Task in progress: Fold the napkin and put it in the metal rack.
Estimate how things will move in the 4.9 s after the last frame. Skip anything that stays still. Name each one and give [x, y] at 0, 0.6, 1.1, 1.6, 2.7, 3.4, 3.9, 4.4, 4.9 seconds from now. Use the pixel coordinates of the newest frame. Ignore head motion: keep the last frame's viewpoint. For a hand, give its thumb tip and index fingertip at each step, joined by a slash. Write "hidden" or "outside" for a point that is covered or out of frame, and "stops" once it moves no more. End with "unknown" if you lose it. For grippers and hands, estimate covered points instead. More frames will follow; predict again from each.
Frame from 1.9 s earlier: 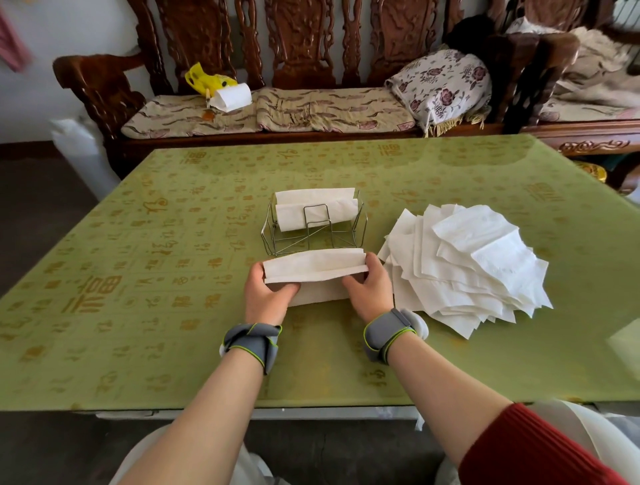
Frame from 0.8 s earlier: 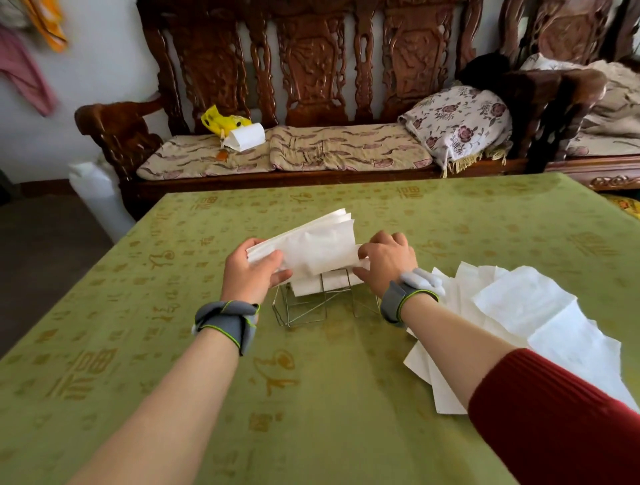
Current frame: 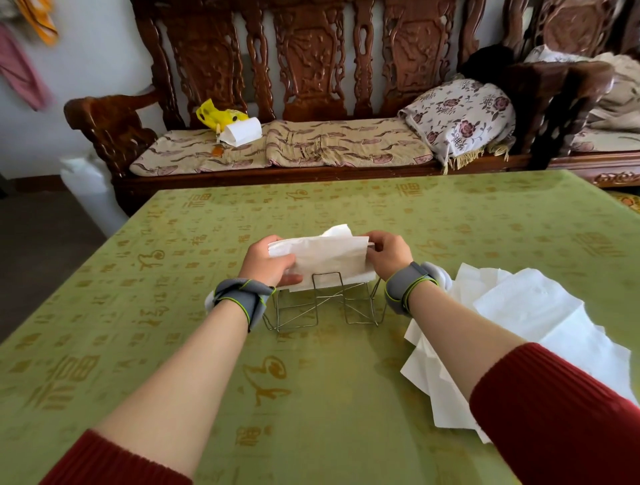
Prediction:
stack of folded white napkins: [320, 260] [331, 263] [330, 260] [333, 266] [329, 265] [327, 269] [324, 257] [323, 266] [323, 279]
left hand: [291, 259]/[292, 245] [295, 260]/[308, 253] [293, 263]/[300, 251] [304, 266]/[304, 265] [304, 274]/[303, 263] [302, 271]/[297, 266] [280, 253]/[289, 245] [304, 269]/[299, 260] [317, 281]/[313, 245]
right hand: [367, 249]/[356, 242] [371, 254]/[354, 242] [363, 239]/[342, 233] [364, 254]/[351, 251] [358, 268]/[343, 241] [355, 268]/[349, 258] [354, 258]/[349, 231] [355, 273]/[353, 239] [370, 276]/[370, 229]

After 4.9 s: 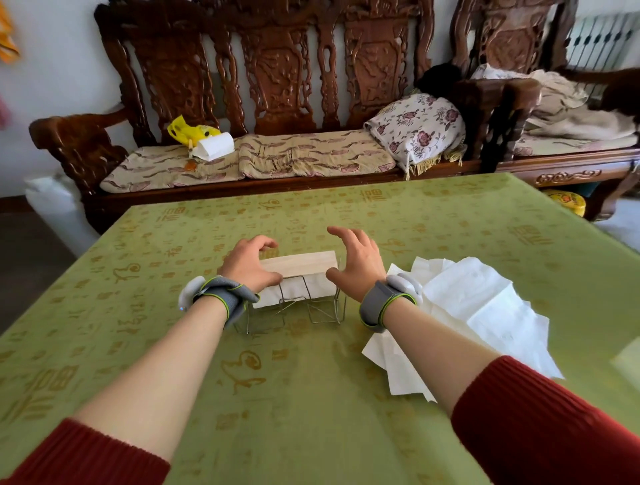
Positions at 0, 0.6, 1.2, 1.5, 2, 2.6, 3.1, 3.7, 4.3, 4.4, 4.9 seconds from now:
white paper napkin: [483, 303] [483, 303] [452, 329] [366, 370] [332, 385] [316, 367] [298, 371] [291, 357] [272, 355] stops
white paper napkin: hidden hidden hidden [485, 314] [485, 314] [485, 314] [485, 314] [485, 314] [485, 314] [477, 304] [405, 348]
left hand: [286, 278]/[282, 247] [446, 326]/[452, 311] [409, 325]/[422, 321] [315, 368]/[327, 369] [301, 400]/[312, 376] [276, 353]/[274, 364] [255, 340]/[253, 345] [295, 362]/[298, 343] [444, 323]/[427, 302] [441, 321]/[435, 298] [356, 358]/[368, 354]
right hand: [333, 271]/[331, 230] [462, 330]/[459, 282] [472, 323]/[455, 293] [402, 354]/[401, 319] [376, 375]/[356, 336] [351, 348]/[343, 342] [334, 351]/[329, 335] [313, 365]/[301, 336] [474, 353]/[473, 310] [471, 345]/[471, 308] [413, 353]/[419, 315]

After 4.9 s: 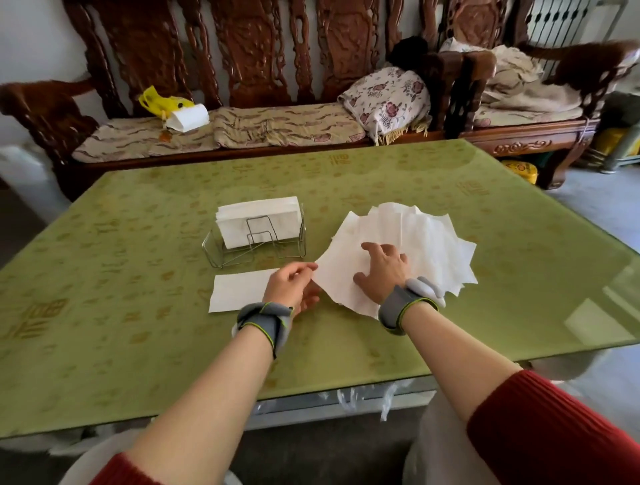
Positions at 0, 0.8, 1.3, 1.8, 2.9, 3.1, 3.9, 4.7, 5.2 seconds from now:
white paper napkin: [350, 266] [296, 304] [257, 307] [254, 290] [260, 290] stops
white paper napkin: hidden [406, 245] [406, 245] [406, 245] [406, 245] [406, 245] [406, 249] [299, 261] [290, 308]
left hand: [309, 274]/[319, 269] [274, 293]/[288, 278] [230, 286]/[226, 300] [220, 270]/[215, 276] [377, 281]/[375, 261] [396, 283]/[387, 263] [363, 258]/[362, 259] [274, 283]/[252, 254] [265, 328]/[251, 323]
right hand: [358, 272]/[365, 244] [324, 285]/[316, 268] [289, 284]/[283, 274] [296, 269]/[290, 256] [398, 281]/[392, 242] [404, 281]/[403, 249] [378, 263]/[372, 281] [326, 284]/[326, 276] [315, 312]/[333, 318]

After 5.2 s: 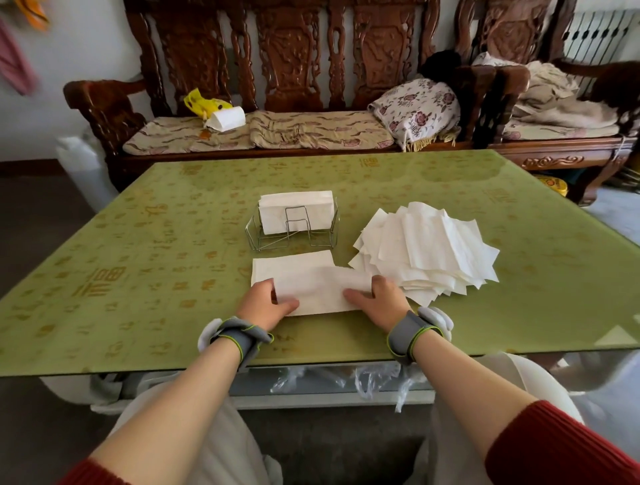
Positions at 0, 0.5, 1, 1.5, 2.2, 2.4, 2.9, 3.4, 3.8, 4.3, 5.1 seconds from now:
white paper napkin: [321, 290] [336, 299] [310, 268] [298, 273] [276, 277] [276, 277] [276, 277] [276, 277] [276, 277] [276, 277] hidden
white paper napkin: [430, 240] [430, 240] [430, 240] [430, 240] [430, 240] [429, 238] [385, 249] [339, 282] [331, 264] [339, 260] [292, 278]
left hand: [300, 303]/[286, 299] [311, 316]/[310, 307] [278, 268]/[273, 258] [264, 269]/[268, 265] [406, 260]/[423, 250] [423, 258]/[419, 257] [368, 262]/[362, 266] [318, 274]/[308, 258] [302, 269]/[300, 234] [309, 259]/[316, 246] [258, 256]/[255, 261]
right hand: [346, 293]/[362, 300] [362, 302]/[355, 281] [348, 270]/[347, 273] [328, 266]/[321, 260] [447, 271]/[440, 240] [450, 263]/[452, 247] [390, 260]/[414, 245] [363, 278]/[363, 240] [368, 269]/[336, 235] [374, 256]/[366, 232] [323, 259]/[324, 247]

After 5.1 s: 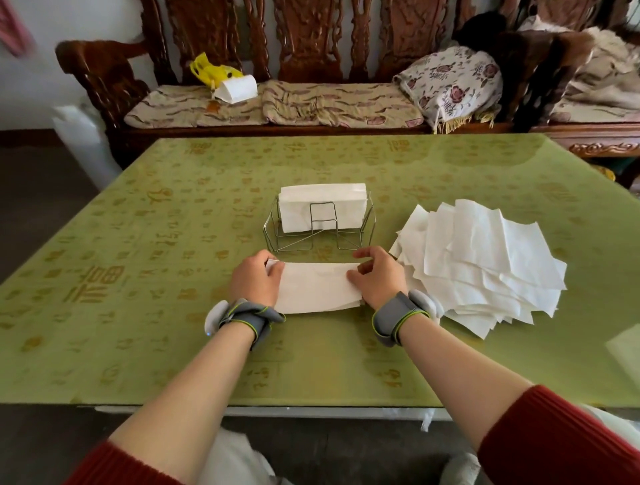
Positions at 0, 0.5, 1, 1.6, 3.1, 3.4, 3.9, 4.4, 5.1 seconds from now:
stack of folded white napkins: hidden hidden hidden [332, 260] [320, 183] [323, 179] [322, 193] [321, 197] [319, 201]
left hand: [277, 262]/[273, 266] [286, 274]/[277, 259] [290, 269]/[283, 262] [310, 273]/[298, 238] [288, 192]/[291, 180] [295, 187]/[294, 178] [295, 192]/[294, 187] [284, 192]/[285, 181] [378, 238]/[386, 228]
right hand: [354, 268]/[356, 254] [356, 272]/[356, 256] [343, 270]/[353, 252] [364, 266]/[369, 222] [360, 188]/[351, 186] [360, 183]/[357, 182] [359, 187]/[357, 179] [356, 191]/[349, 176] [402, 235]/[398, 206]

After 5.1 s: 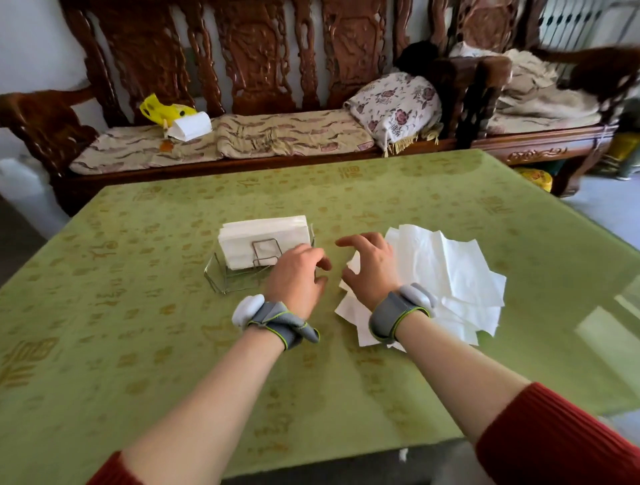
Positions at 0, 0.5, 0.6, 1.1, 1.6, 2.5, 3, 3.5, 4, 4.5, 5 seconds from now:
white paper napkin: [425, 262] [425, 262] [425, 262] [392, 281] [324, 326] [283, 341] [276, 350] stops
white paper napkin: hidden hidden hidden [455, 276] [455, 276] [455, 276] [455, 276] [455, 276] [370, 297] [302, 306] [295, 300]
left hand: [320, 277]/[327, 267] [404, 290]/[410, 276] [400, 283]/[406, 279] [372, 332]/[364, 328] [290, 304]/[309, 269] [255, 324]/[256, 312] [308, 307]/[317, 302] [407, 285]/[411, 273] [352, 266]/[358, 263] [259, 290]/[261, 285] [275, 335]/[266, 312]
right hand: [346, 270]/[338, 242] [434, 298]/[424, 263] [434, 298]/[425, 264] [415, 302]/[400, 271] [360, 308]/[319, 304] [323, 326]/[308, 312] [347, 301]/[326, 287] [442, 290]/[427, 258] [415, 276]/[424, 242] [329, 312]/[320, 269] [304, 283]/[295, 273]

